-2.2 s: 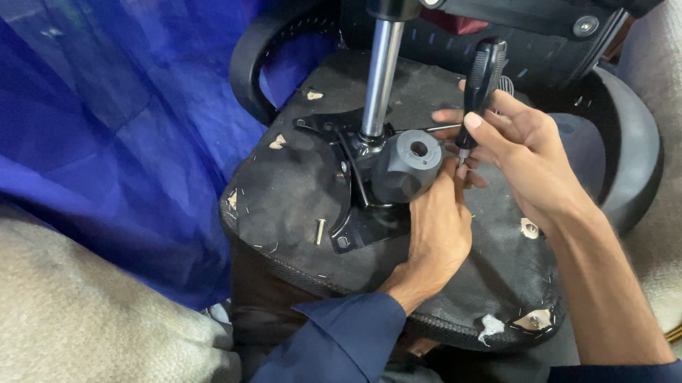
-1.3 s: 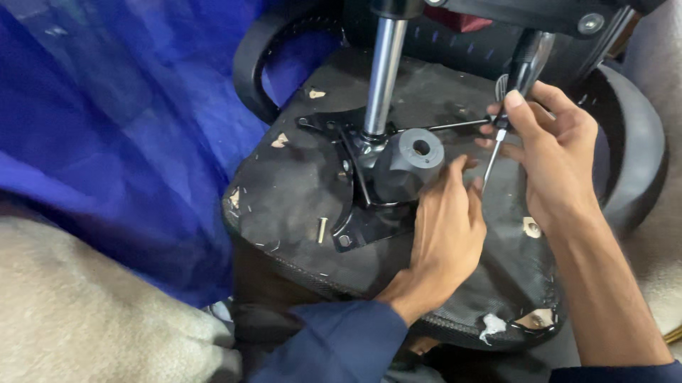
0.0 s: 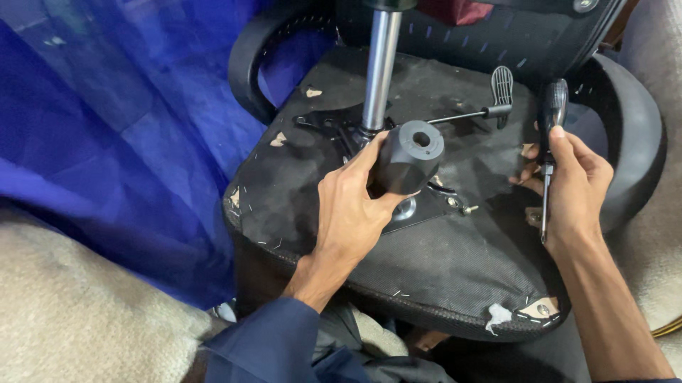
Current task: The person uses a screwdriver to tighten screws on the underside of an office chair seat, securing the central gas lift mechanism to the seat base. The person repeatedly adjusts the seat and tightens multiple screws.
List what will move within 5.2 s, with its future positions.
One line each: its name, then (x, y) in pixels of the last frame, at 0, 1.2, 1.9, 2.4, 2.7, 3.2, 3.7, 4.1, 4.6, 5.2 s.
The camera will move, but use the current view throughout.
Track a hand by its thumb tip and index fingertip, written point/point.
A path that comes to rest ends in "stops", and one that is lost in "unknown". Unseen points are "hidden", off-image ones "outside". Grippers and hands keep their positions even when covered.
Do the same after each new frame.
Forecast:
black-handled screwdriver: (550, 147) (486, 186) (502, 183) (543, 152) (548, 167) (575, 202) (536, 206) (500, 195) (484, 169) (480, 190)
chair gas lift mechanism with black plate and knob: (386, 170) (385, 163) (383, 163) (396, 168) (390, 166) (394, 170) (397, 191) (393, 193) (384, 183) (407, 180)
left hand: (412, 183)/(388, 128) (417, 178)/(385, 122) (418, 175)/(386, 123) (436, 174)/(409, 123) (431, 173)/(403, 123) (434, 180)/(405, 127) (428, 212)/(401, 151) (418, 222)/(395, 157) (415, 220)/(338, 168) (418, 219)/(358, 154)
right hand: (556, 130)/(533, 134) (453, 209)/(455, 199) (469, 185)/(492, 201) (531, 130)/(522, 131) (556, 147)/(534, 136) (593, 176)/(573, 178) (546, 179)/(529, 184) (467, 179)/(470, 183) (467, 141)/(447, 157) (464, 164)/(443, 173)

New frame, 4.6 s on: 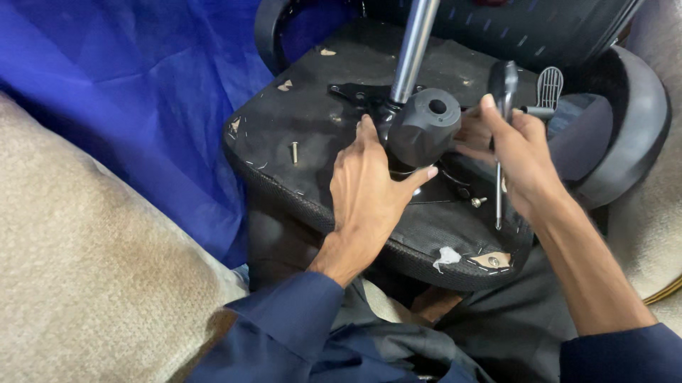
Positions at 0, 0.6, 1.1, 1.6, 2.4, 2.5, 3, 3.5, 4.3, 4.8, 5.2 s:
black-handled screwdriver: (501, 130) (495, 149) (548, 131) (538, 144) (535, 142) (533, 144) (554, 141) (557, 138) (557, 139) (563, 143) (541, 145)
chair gas lift mechanism with black plate and knob: (403, 138) (425, 137) (420, 134) (417, 136) (417, 136) (427, 134) (426, 138) (427, 140) (414, 153) stops
left hand: (431, 171)/(361, 117) (433, 172)/(380, 109) (430, 177)/(386, 122) (490, 249)/(477, 218) (447, 167)/(392, 114) (461, 155)/(409, 89) (465, 139)/(422, 99) (467, 144)/(425, 105) (522, 220)/(493, 190) (514, 223)/(523, 214) (512, 217)/(525, 216)
right hand: (488, 99)/(465, 118) (482, 122)/(460, 133) (554, 92)/(530, 116) (538, 109)/(514, 133) (534, 112)/(503, 130) (544, 110)/(502, 127) (574, 100)/(526, 110) (575, 99)/(527, 108) (570, 119)/(537, 112) (537, 138)/(563, 135) (539, 156)/(529, 127)

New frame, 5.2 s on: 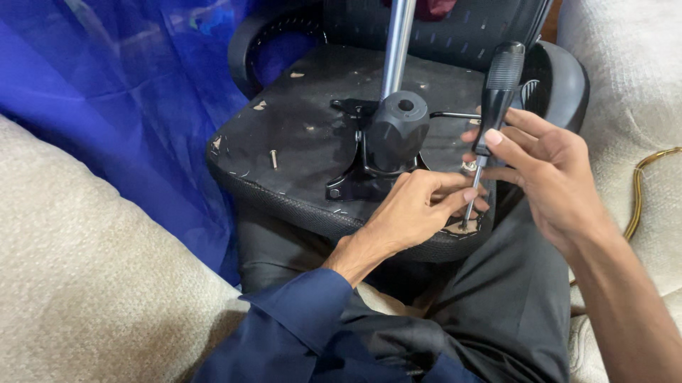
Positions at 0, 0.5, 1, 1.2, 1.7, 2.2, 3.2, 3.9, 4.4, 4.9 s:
black-handled screwdriver: (490, 126) (489, 124) (474, 127) (475, 124) (486, 121) (478, 127) (459, 131) (462, 130) (464, 133) (459, 137)
chair gas lift mechanism with black plate and knob: (389, 143) (389, 143) (389, 143) (389, 143) (388, 139) (397, 163) (393, 167) stops
left hand: (477, 191)/(487, 189) (479, 195)/(482, 190) (484, 196)/(472, 187) (445, 164)/(420, 153) (434, 125)/(404, 97) (448, 149)/(410, 114) (464, 202)/(448, 190) (458, 198)/(452, 188) (464, 201)/(465, 203) (469, 208)/(460, 200)
right hand: (490, 134)/(478, 113) (467, 131)/(467, 111) (459, 137)/(471, 111) (451, 137)/(464, 109) (479, 104)/(467, 113) (482, 121)/(469, 114) (446, 122)/(452, 123) (457, 135)/(455, 105) (461, 118)/(452, 99) (452, 130)/(448, 108)

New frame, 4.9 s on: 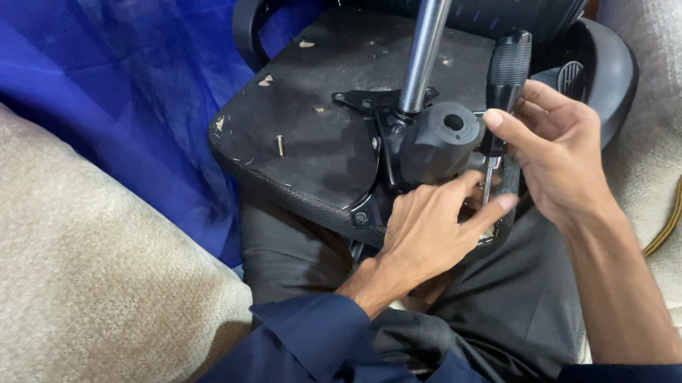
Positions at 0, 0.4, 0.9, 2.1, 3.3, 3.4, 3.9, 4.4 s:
black-handled screwdriver: (498, 122) (508, 114) (518, 116) (514, 117) (503, 117) (500, 118) (498, 122) (510, 121)
left hand: (504, 202)/(492, 192) (495, 187)/(494, 189) (503, 188)/(506, 174) (509, 190)/(502, 183) (494, 188)/(499, 184) (502, 191)/(498, 185) (492, 191)/(500, 188) (495, 197)/(503, 189)
right hand: (492, 115)/(488, 89) (518, 102)/(495, 80) (493, 123)/(504, 87) (510, 113)/(501, 81) (499, 127)/(489, 106) (489, 133)/(489, 103) (511, 127)/(495, 103) (496, 128)/(500, 99)

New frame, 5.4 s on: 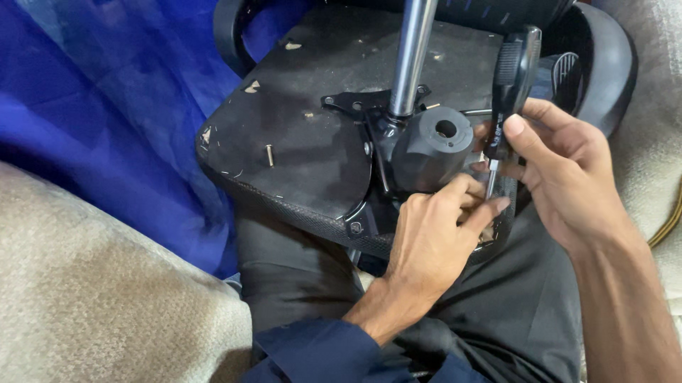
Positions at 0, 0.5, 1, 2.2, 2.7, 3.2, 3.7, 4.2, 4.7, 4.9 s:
black-handled screwdriver: (503, 122) (509, 124) (500, 129) (515, 126) (519, 131) (508, 129) (510, 126) (522, 126) (518, 122) (517, 122)
left hand: (502, 203)/(489, 198) (500, 198)/(497, 192) (499, 199)/(500, 184) (502, 205)/(500, 191) (509, 203)/(501, 191) (500, 197)/(501, 193) (500, 196)/(503, 187) (509, 199)/(504, 192) (499, 195)/(500, 186) (502, 195)/(500, 186)
right hand: (510, 121)/(494, 107) (530, 108)/(498, 100) (516, 120)/(496, 117) (545, 107)/(501, 107) (533, 119)/(514, 112) (546, 112)/(494, 112) (539, 117)/(495, 117) (533, 116)/(509, 107) (549, 106)/(507, 104) (534, 118)/(509, 104)

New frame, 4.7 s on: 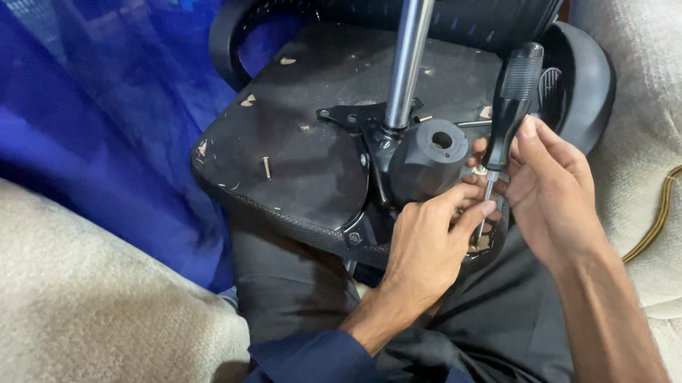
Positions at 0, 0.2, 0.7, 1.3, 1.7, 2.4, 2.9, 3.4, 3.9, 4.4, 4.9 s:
black-handled screwdriver: (503, 136) (502, 136) (501, 137) (502, 135) (491, 138) (495, 133) (499, 132) (503, 136) (507, 141) (516, 142) (507, 142)
right hand: (531, 121)/(492, 119) (518, 133)/(494, 119) (507, 140)/(503, 123) (509, 137)/(499, 120) (516, 128)/(478, 124) (509, 121)/(485, 116) (521, 114)/(484, 104) (504, 121)/(485, 101) (537, 128)/(495, 118) (539, 131)/(502, 122) (539, 132)/(495, 132)

